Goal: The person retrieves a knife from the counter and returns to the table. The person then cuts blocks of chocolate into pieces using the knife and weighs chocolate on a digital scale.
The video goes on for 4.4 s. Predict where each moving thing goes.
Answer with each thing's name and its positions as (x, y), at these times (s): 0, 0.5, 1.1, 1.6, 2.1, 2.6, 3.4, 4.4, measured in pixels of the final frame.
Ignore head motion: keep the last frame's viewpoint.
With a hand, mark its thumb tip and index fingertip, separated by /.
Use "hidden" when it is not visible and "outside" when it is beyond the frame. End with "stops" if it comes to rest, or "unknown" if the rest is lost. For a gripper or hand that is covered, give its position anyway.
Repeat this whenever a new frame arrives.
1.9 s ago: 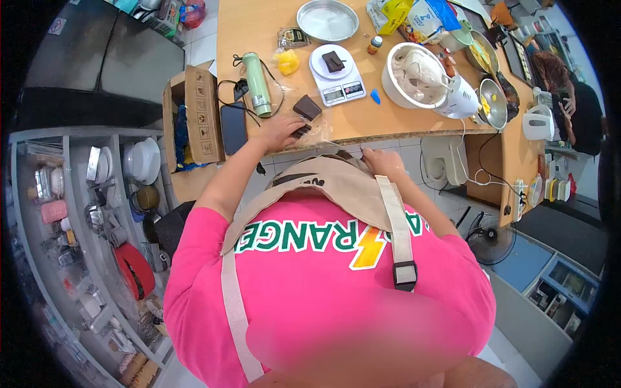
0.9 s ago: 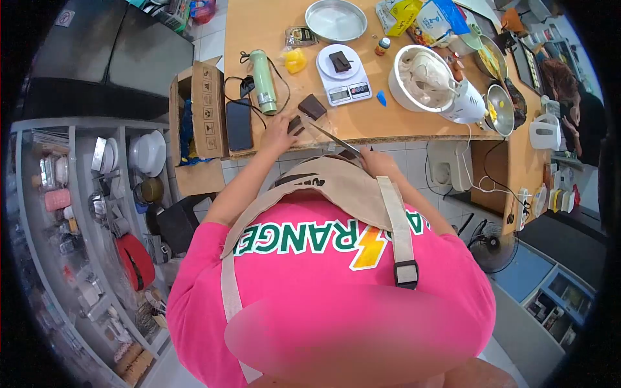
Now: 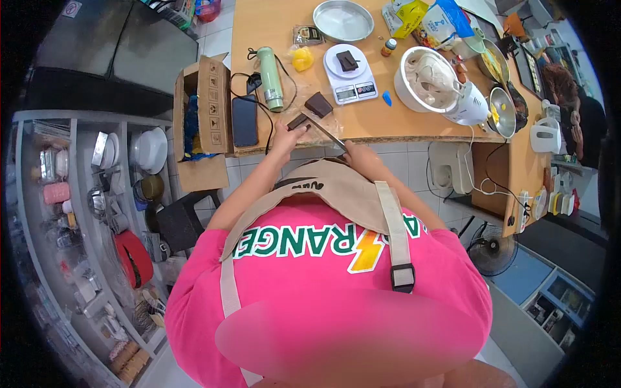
left hand: (305, 127)/(287, 115) (287, 112)/(296, 115) (302, 127)/(299, 109) (303, 126)/(298, 112) (300, 127)/(299, 114) stops

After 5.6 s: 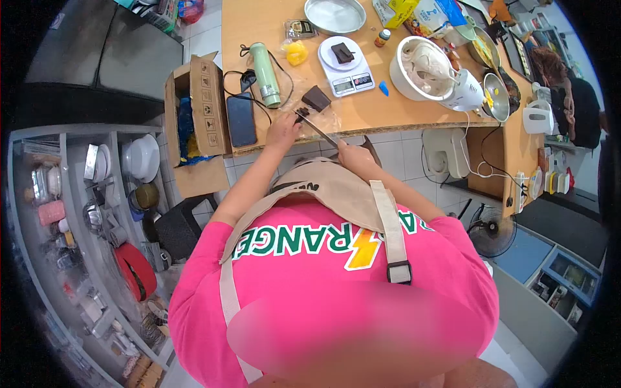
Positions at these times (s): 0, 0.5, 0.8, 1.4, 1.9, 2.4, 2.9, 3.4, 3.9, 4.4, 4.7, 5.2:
left hand: (298, 123)/(296, 116) (295, 124)/(294, 116) (295, 124)/(294, 115) (294, 124)/(291, 118) (295, 125)/(292, 118) (292, 125)/(290, 119) (292, 124)/(290, 118) (290, 127)/(287, 121) stops

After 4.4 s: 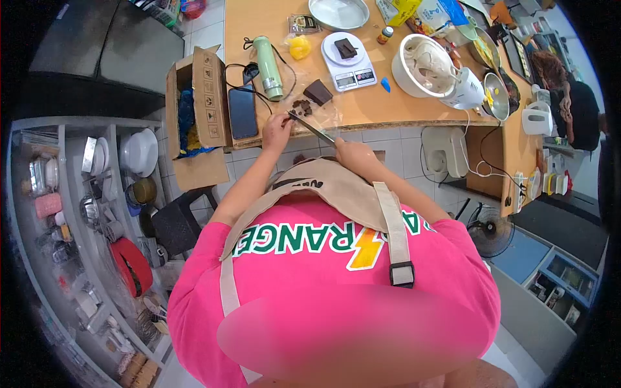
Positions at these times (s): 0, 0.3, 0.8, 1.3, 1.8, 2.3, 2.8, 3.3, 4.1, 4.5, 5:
kitchen knife with teal handle: (318, 133) (317, 135) (317, 134) (318, 136) (322, 139) (333, 132) (334, 133) (342, 128) (348, 137) (346, 129) (362, 106)
left hand: (292, 119)/(288, 115) (292, 120)/(288, 116) (291, 119)/(287, 116) (290, 119)/(287, 116) (293, 118)/(289, 115) (293, 111)/(288, 106) (305, 116)/(302, 100) (312, 130)/(312, 107) (271, 103)/(258, 90) (280, 106)/(266, 91) (300, 122)/(299, 118)
right hand: (342, 148)/(343, 146) (339, 149)/(340, 147) (340, 150)/(342, 147) (340, 152)/(341, 149) (336, 149)/(339, 147) (347, 144)/(349, 145) (350, 145)/(352, 138) (361, 147)/(363, 134) (374, 153)/(371, 141) (370, 147)/(369, 135) (376, 121)/(376, 111)

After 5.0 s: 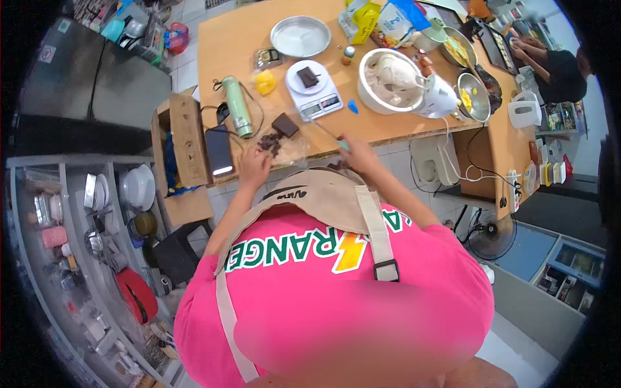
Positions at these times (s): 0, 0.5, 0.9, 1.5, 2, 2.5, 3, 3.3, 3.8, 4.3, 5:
kitchen knife with teal handle: (330, 133) (301, 128) (316, 126) stops
left hand: (269, 157)/(267, 154) (299, 149)/(293, 139) (301, 142)/(294, 140) (323, 116)/(302, 96) (345, 118)/(322, 108) (378, 101)/(362, 92) (378, 96)/(362, 93) (365, 98)/(351, 97) (323, 84)/(298, 64) (313, 89)/(316, 56) (307, 87)/(295, 58)
right hand: (341, 147)/(341, 137) (334, 136)/(326, 121) (357, 127)/(349, 117) (456, 119)/(464, 111) (493, 91)/(496, 87) (474, 69)/(477, 73) (472, 69)/(476, 67) (471, 68)/(473, 60) (449, 88)/(455, 72) (444, 120)/(456, 106) (387, 111)/(386, 103)

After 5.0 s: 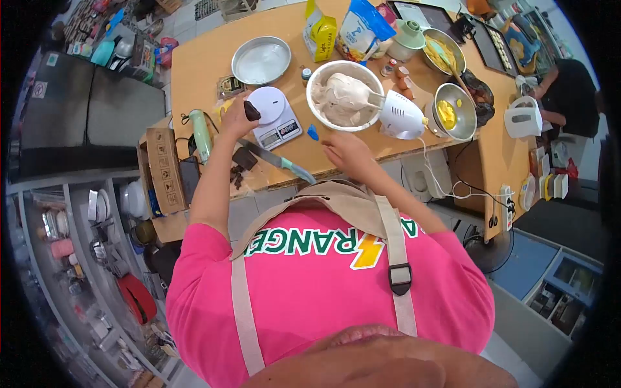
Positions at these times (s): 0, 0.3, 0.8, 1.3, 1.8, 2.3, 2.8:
stacked dark chocolate chunks: (251, 111) (234, 130) (219, 168) (231, 151) (316, 116) (447, 105) (458, 90)
left hand: (257, 121)/(245, 92) (240, 139)/(224, 108) (228, 177)/(208, 148) (237, 161)/(222, 129) (315, 130)/(320, 88) (441, 114)/(458, 87) (456, 100)/(465, 73)
right hand: (327, 148)/(327, 139) (275, 112)/(273, 109) (276, 103)/(275, 104) (260, 119)/(258, 115) (344, 117)/(345, 111) (464, 113)/(465, 111) (481, 110)/(480, 106)

